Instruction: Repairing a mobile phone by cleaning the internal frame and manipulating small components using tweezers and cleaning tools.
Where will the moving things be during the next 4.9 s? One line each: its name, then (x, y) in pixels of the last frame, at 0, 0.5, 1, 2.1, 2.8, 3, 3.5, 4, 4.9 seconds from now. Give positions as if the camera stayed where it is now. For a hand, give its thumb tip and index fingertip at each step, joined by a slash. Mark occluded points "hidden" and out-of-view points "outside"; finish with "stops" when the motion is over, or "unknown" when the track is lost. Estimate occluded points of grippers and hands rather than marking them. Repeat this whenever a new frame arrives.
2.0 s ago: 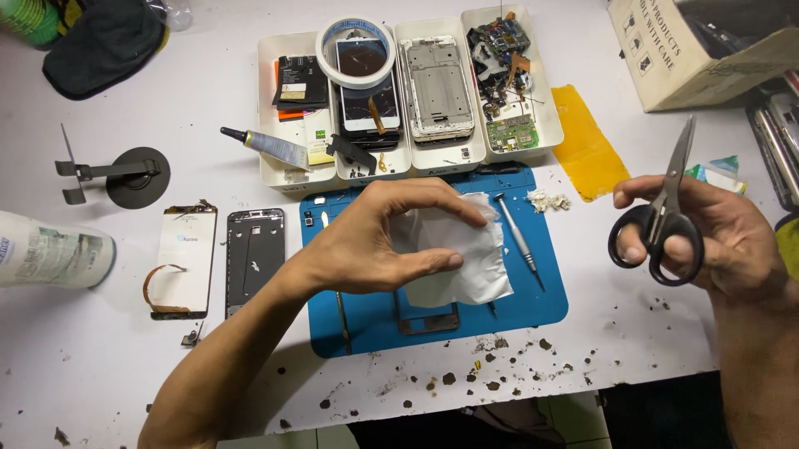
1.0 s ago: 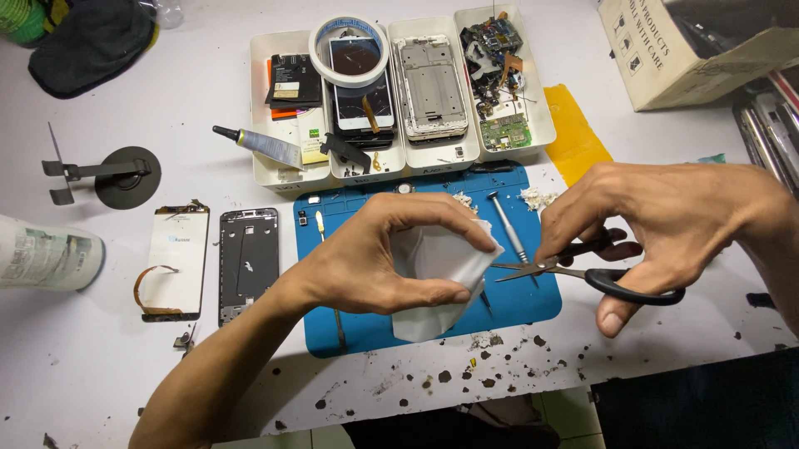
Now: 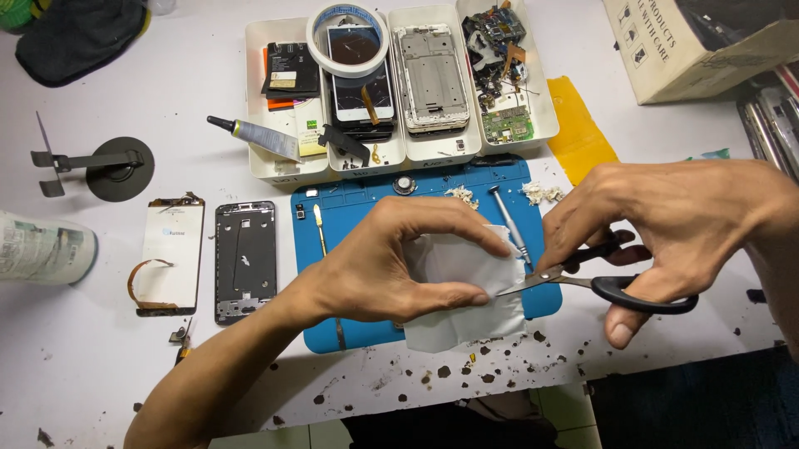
black-handled scissors: (582, 279) (570, 279) (567, 283) (565, 277) (564, 283) (551, 327) (544, 337) (524, 334) (518, 319)
white tissue sheet: (464, 284) (461, 287) (472, 290) (476, 292) (483, 287) (483, 284) (482, 290) (480, 294) (475, 314)
left hand: (490, 301)/(508, 253) (488, 301)/(507, 256) (488, 314)/(517, 262) (493, 314)/(524, 262) (500, 307)/(524, 244) (499, 302)/(525, 239) (499, 314)/(524, 242) (500, 315)/(526, 243) (500, 324)/(532, 253)
right hand: (611, 343)/(534, 295) (596, 340)/(540, 304) (595, 349)/(534, 296) (578, 332)/(535, 301) (576, 358)/(530, 281) (543, 388)/(514, 311) (506, 348)/(490, 303) (496, 367)/(487, 297) (482, 343)/(482, 324)

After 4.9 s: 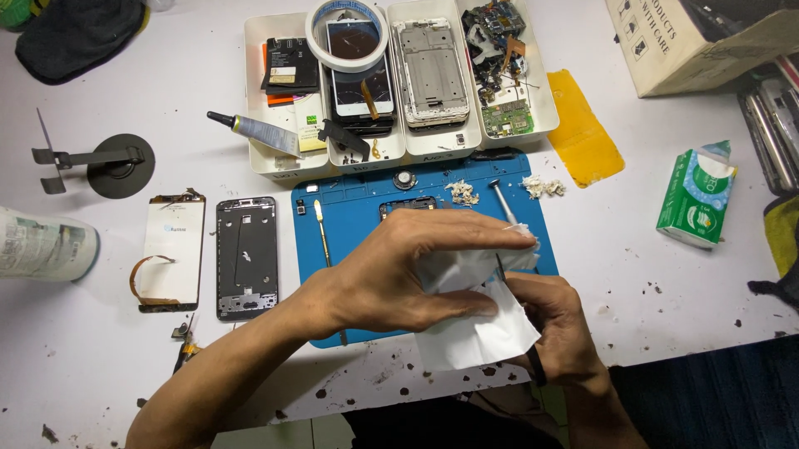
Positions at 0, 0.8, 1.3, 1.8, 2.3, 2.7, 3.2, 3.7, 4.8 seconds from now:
black-handled scissors: (518, 312) (509, 299) (514, 302) (518, 304) (525, 319) (579, 295) (609, 251) (603, 240) (586, 258)
white tissue sheet: (474, 306) (476, 313) (483, 323) (487, 331) (482, 338) (481, 273) (464, 217) (460, 211) (578, 208)
small white tissue piece: hidden hidden hidden hidden hidden (499, 198) (448, 143) (445, 143) (416, 156)
left hand: (500, 316)/(530, 244) (501, 330)/(536, 248) (505, 343)/(540, 254) (509, 351)/(549, 265) (511, 354)/(550, 269) (493, 272)/(504, 175) (463, 199)/(445, 118) (463, 196)/(440, 116) (439, 193)/(419, 127)
right hand: (482, 335)/(481, 317) (475, 361)/(497, 322) (492, 343)/(502, 326) (486, 329)/(481, 298) (485, 371)/(473, 299) (546, 333)/(572, 283) (605, 274)/(612, 259) (604, 260)/(612, 249) (622, 197)/(619, 180)

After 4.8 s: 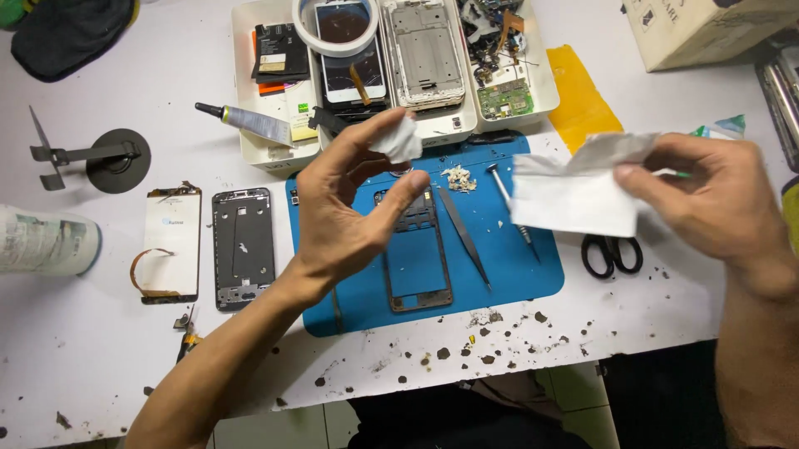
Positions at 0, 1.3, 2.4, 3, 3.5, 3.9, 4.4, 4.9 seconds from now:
white tissue sheet: (578, 190) (570, 174) stops
small white tissue piece: (398, 140) (405, 170) (407, 166) (415, 162) (456, 175) (403, 198) (367, 191) (364, 203)
black tweezers: (463, 236) (463, 236) (463, 236) (463, 236) (463, 236) (463, 236) (463, 236) (459, 219)
left hand: (424, 178)/(400, 109) (404, 172)/(403, 164) (400, 175)/(403, 168) (404, 178)/(395, 152) (339, 192)/(342, 177) (386, 207)/(387, 188) (360, 199)/(361, 190) (357, 206)/(359, 197)
right hand: (624, 177)/(622, 159) (409, 178)/(406, 158) (408, 166)/(409, 141) (413, 176)/(407, 139) (464, 178)/(457, 168) (405, 207)/(399, 170) (421, 216)/(417, 183) (471, 225)/(456, 198)

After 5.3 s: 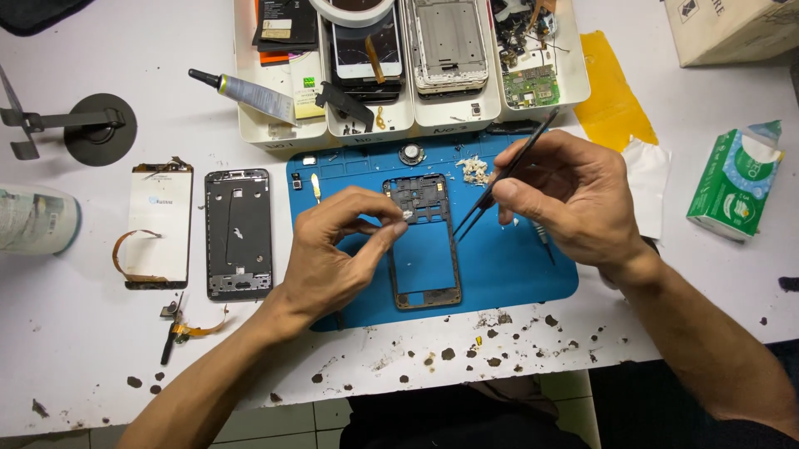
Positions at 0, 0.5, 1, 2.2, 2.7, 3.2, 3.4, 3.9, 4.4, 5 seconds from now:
small white tissue piece: (407, 216) (422, 228) (420, 230) (414, 227) (420, 229) (423, 229) (422, 229) (406, 220) (406, 223) (414, 227)
black tweezers: (507, 172) (502, 172) (494, 179) (488, 188) (497, 183) (505, 191) (505, 193) (509, 198) (507, 186) (504, 188)
left hand: (402, 226)/(403, 220) (418, 238)/(418, 233) (417, 238)/(409, 221) (415, 237)/(396, 211) (414, 239)/(397, 205) (415, 239)/(398, 207) (416, 238)/(398, 208) (398, 221)/(386, 200) (411, 230)/(404, 205) (412, 238)/(404, 215)
right hand: (497, 189)/(498, 164) (488, 191)/(498, 165) (481, 201)/(492, 172) (475, 209)/(489, 185) (483, 205)/(499, 183) (491, 205)/(513, 187) (493, 208)/(515, 188) (495, 212)/(520, 193) (497, 199)/(521, 180) (491, 205)/(515, 184)

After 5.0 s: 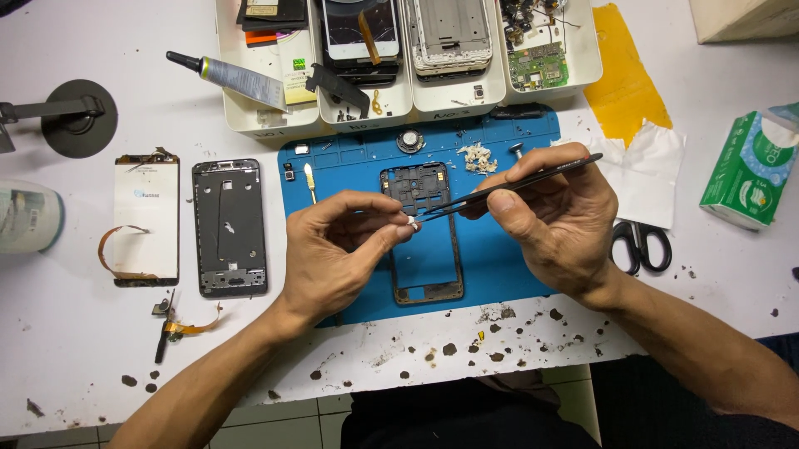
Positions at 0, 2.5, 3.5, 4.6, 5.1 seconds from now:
small white tissue piece: (412, 222) (434, 161) outside (494, 28) (481, 62)
black tweezers: (512, 186) (588, 141) (770, 68) (668, 42) (682, 88)
spray bottle with orange trigger: (29, 217) hidden (270, 192) (348, 218) (355, 222)
right hand: (494, 198)/(521, 175) (558, 148)/(549, 122) (713, 73)/(711, 10) (677, 48)/(642, 16) (667, 105)/(649, 57)

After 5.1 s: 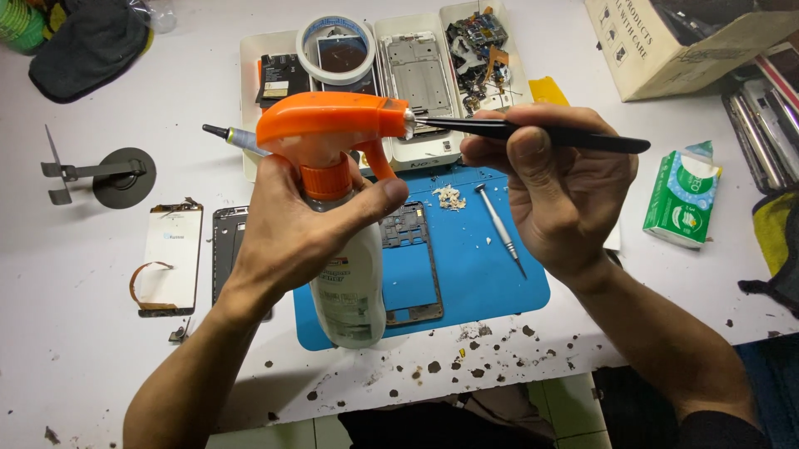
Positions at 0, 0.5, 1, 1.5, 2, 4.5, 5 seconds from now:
small white tissue piece: (411, 121) (405, 112) (396, 105) (414, 112) (402, 116) (418, 203) (403, 222)
black tweezers: (531, 131) (521, 149) (508, 139) (488, 110) (500, 122) (481, 170) (471, 190)
spray bottle with orange trigger: (340, 237) (339, 232) (335, 230) (336, 233) (334, 230) hidden (53, 232)
left hand: (402, 192)/(374, 184) (397, 182)/(366, 183) (391, 173)/(354, 175) (399, 179)/(363, 163) (391, 178)/(360, 172) unknown
right hand: (522, 141)/(511, 115) (506, 161)/(504, 133) (495, 149)/(484, 117) (498, 114)/(474, 97) (507, 129)/(487, 106) (471, 175)/(463, 169) (454, 200)/(453, 191)

